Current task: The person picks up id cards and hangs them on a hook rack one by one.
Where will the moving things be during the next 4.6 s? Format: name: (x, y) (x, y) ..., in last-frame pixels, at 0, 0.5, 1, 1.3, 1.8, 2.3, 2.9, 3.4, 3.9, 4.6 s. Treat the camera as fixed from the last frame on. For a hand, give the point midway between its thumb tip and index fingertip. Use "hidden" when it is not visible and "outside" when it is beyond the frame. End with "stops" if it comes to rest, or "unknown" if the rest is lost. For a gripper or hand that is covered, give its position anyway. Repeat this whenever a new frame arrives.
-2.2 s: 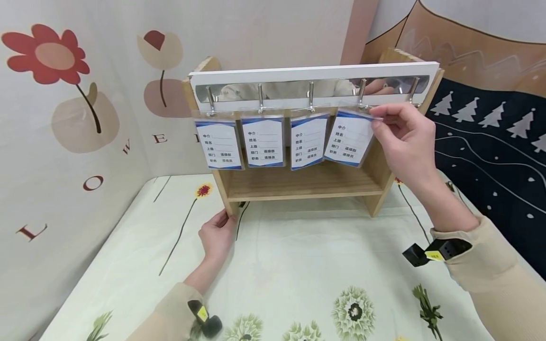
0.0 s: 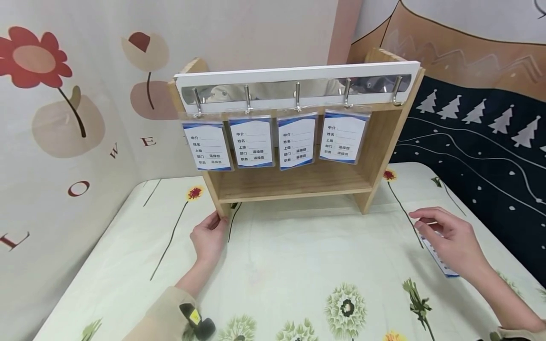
right hand: (408, 220) (418, 222) (424, 225) (426, 225) (429, 228) (432, 229) (436, 230) (433, 232) (432, 232) (436, 237)

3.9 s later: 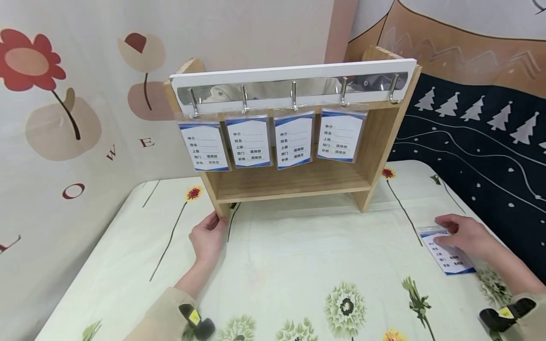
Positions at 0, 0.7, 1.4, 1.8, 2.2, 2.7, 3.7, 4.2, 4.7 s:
blue and white ID card: (447, 251) (445, 255) (444, 252) (444, 244) (439, 228) (425, 214) (413, 181) (409, 149) (401, 135)
right hand: (431, 230) (435, 235) (436, 231) (437, 220) (438, 208) (432, 194) (420, 156) (420, 120) (415, 100)

